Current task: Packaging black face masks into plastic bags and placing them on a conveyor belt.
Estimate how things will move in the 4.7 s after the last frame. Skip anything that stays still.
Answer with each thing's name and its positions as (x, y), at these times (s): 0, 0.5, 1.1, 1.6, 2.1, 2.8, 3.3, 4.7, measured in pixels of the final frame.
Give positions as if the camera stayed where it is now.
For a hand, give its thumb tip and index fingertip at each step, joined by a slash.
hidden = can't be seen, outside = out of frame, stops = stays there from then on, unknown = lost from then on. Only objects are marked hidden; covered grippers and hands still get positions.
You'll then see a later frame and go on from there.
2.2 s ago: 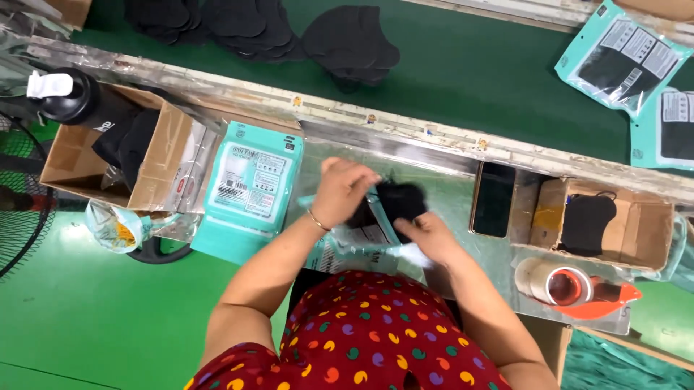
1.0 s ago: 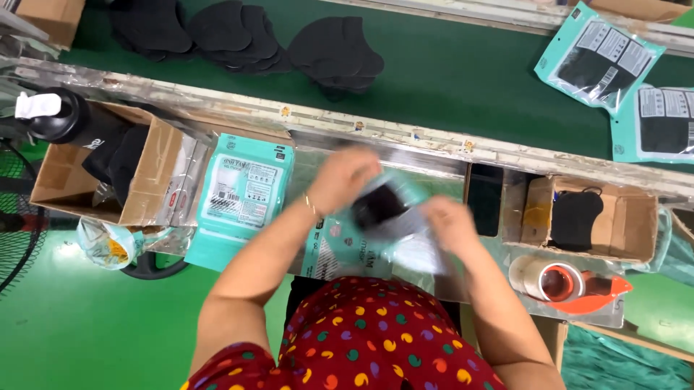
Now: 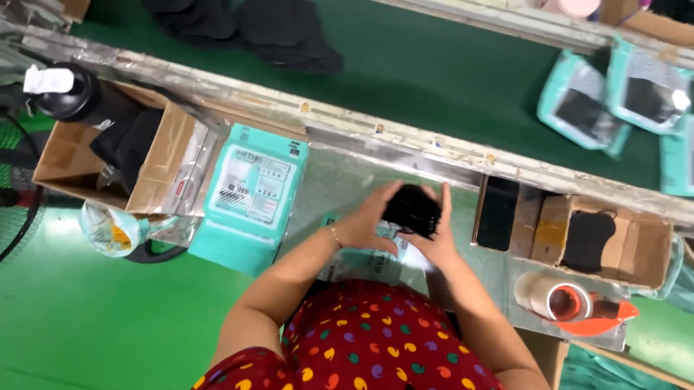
teal plastic mask bag: (256, 181) (256, 181) (256, 184) (267, 181) (358, 195) (365, 240) (366, 251) (665, 93)
stack of black face masks: (412, 210) (415, 200) (409, 210) (406, 222) (415, 214) (378, 250) (361, 251) (671, 106)
stack of black face masks: (287, 35) (287, 35) (287, 35) (287, 35) (287, 35) (287, 35) (287, 35) (443, 177)
left hand: (394, 231)/(395, 174) (308, 169)/(310, 159) (277, 152)/(266, 143) (302, 164)/(299, 159) (372, 234)/(380, 228) (395, 217)/(395, 215) (390, 221)/(388, 217) (391, 187)/(418, 176)
right hand: (402, 229)/(440, 180) (411, 214)/(418, 198) (408, 225)/(403, 210) (399, 232)/(404, 208) (392, 226)/(395, 210) (378, 249)/(383, 243) (397, 225)/(396, 219) (430, 207)/(456, 179)

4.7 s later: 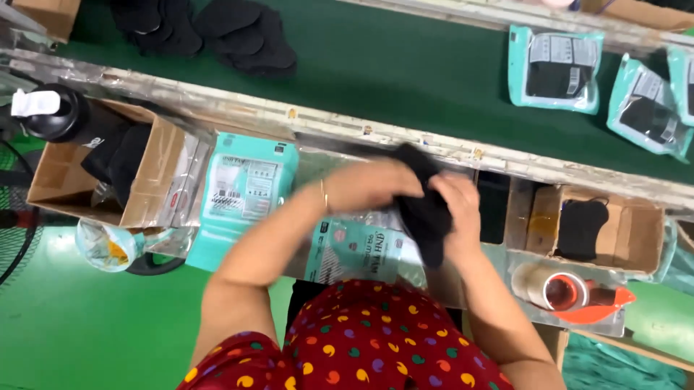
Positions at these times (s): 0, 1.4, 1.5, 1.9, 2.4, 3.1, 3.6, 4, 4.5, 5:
teal plastic mask bag: (245, 188) (253, 193) (287, 193) (326, 199) (342, 248) (368, 256) (435, 175) (495, 110) stops
stack of black face masks: (423, 204) (396, 234) (398, 243) (408, 213) (372, 231) (364, 259) (442, 178) (510, 117) stops
stack of black face masks: (247, 36) (247, 36) (247, 36) (247, 36) (247, 36) (247, 36) (247, 36) (353, 69) (392, 214) (396, 228)
left hand: (384, 195)/(410, 184) (284, 167)/(280, 162) (314, 190)/(314, 183) (367, 234)/(375, 227) (361, 200)/(364, 203) (382, 228)/(381, 221) (355, 144)/(347, 122) (358, 108)/(359, 87) (377, 234)/(377, 180) (327, 203)/(333, 188)
right hand: (424, 215)/(448, 188) (417, 224)/(412, 214) (415, 213)/(410, 210) (381, 227)/(385, 210) (384, 238)/(382, 227) (390, 227)/(391, 219) (445, 207)/(443, 201) (425, 226)/(428, 211) (388, 238)/(420, 190) (400, 226)/(396, 207)

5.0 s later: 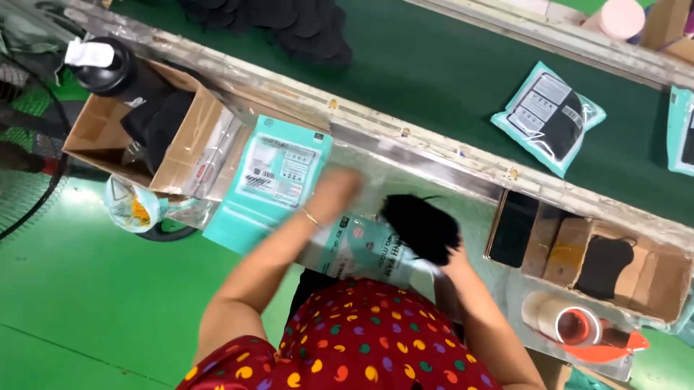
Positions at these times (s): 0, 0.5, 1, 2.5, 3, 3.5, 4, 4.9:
teal plastic mask bag: (280, 171) (289, 169) (369, 203) (390, 258) (399, 262) (420, 218) (588, 81) (588, 81)
stack of black face masks: (421, 226) (423, 221) (434, 217) (381, 259) (394, 259) (407, 214) (583, 95) (583, 95)
stack of black face masks: (298, 27) (298, 27) (298, 27) (298, 27) (298, 27) (298, 27) (394, 48) (423, 198)
left hand: (350, 194)/(359, 180) (314, 148)/(309, 143) (381, 233)/(391, 230) (396, 227)/(390, 219) (401, 235)/(398, 231) (389, 184)/(391, 176) (390, 85)/(394, 66) (399, 216)/(402, 166)
right hand: (421, 226)/(419, 206) (424, 232)/(437, 214) (411, 224)/(417, 209) (407, 235)/(411, 221) (404, 236)/(404, 230) (439, 225)/(436, 224) (456, 217)/(466, 200) (421, 218)/(442, 189)

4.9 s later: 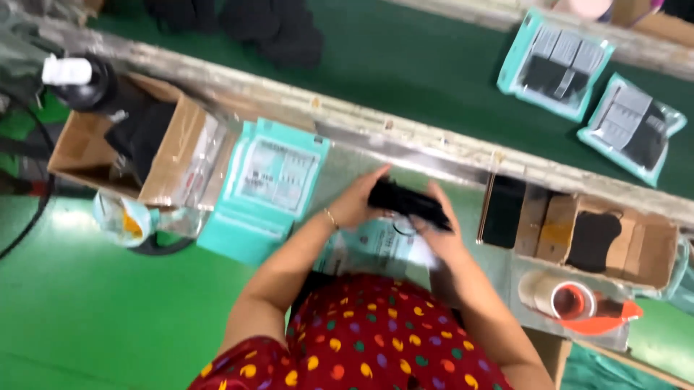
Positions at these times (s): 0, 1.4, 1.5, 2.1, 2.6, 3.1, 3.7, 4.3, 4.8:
teal plastic mask bag: (278, 175) (342, 216) (348, 206) (358, 243) (370, 243) (368, 253) (416, 209) (545, 154) (545, 154)
stack of black face masks: (409, 204) (421, 214) (423, 217) (395, 236) (381, 237) (365, 249) (402, 210) (549, 161) (549, 161)
left hand: (389, 224)/(390, 174) (373, 236)/(383, 232) (382, 230)/(390, 219) (383, 213)/(378, 213) (394, 222)/(396, 218) (390, 229)/(384, 221) (376, 195)/(376, 187) (402, 155)/(402, 140) (415, 178)/(417, 166)
right hand: (411, 224)/(429, 194) (409, 223)/(410, 212) (396, 235)/(400, 212) (391, 259)/(385, 237) (386, 252)/(386, 242) (398, 247)/(397, 235) (448, 214)/(446, 210) outside/(550, 375) (364, 232)/(356, 198)

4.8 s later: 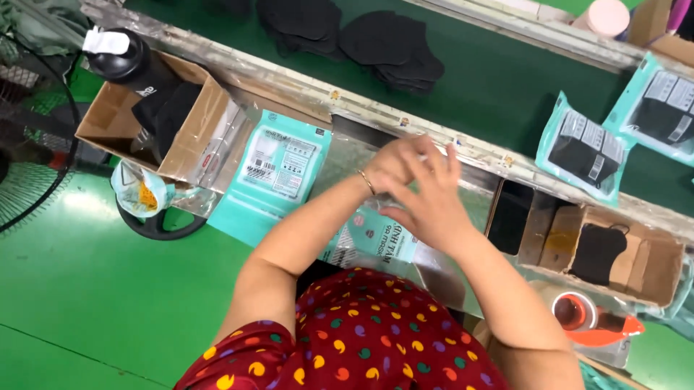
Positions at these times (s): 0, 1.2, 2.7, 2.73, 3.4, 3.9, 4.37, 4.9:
left hand: (435, 170)/(437, 158) (425, 172)/(419, 160) (366, 203)/(365, 189) (368, 203)/(367, 187) (391, 160)/(398, 162) (432, 169)/(430, 164) (448, 187)/(447, 180) (439, 182)/(438, 177)
right hand: (383, 219)/(378, 183) (384, 201)/(379, 192) (295, 246)/(286, 214) (295, 245)/(288, 213) (342, 237)/(343, 212) (385, 224)/(373, 227) (388, 221)/(376, 206) (379, 236)/(373, 228)

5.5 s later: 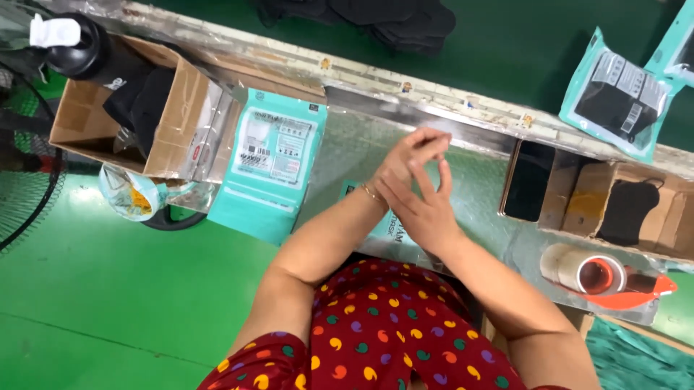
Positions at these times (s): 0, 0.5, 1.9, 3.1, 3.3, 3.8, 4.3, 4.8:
stack of black face masks: (396, 22) (396, 22) (396, 22) (396, 22) (396, 22) (396, 22) (506, 28) (506, 106)
left hand: (441, 136)/(442, 134) (448, 166)/(443, 163) (449, 159)/(449, 154) (451, 174)/(444, 161) (453, 173)/(442, 164) (436, 153)/(433, 145) (503, 58)/(500, 28) (464, 115)/(494, 89)
right hand: (401, 199)/(380, 181) (397, 200)/(378, 177) (394, 202)/(367, 188) (401, 214)/(384, 191) (399, 216)/(388, 185) (406, 248)/(416, 227) (428, 214)/(432, 199) (454, 196)/(504, 173)

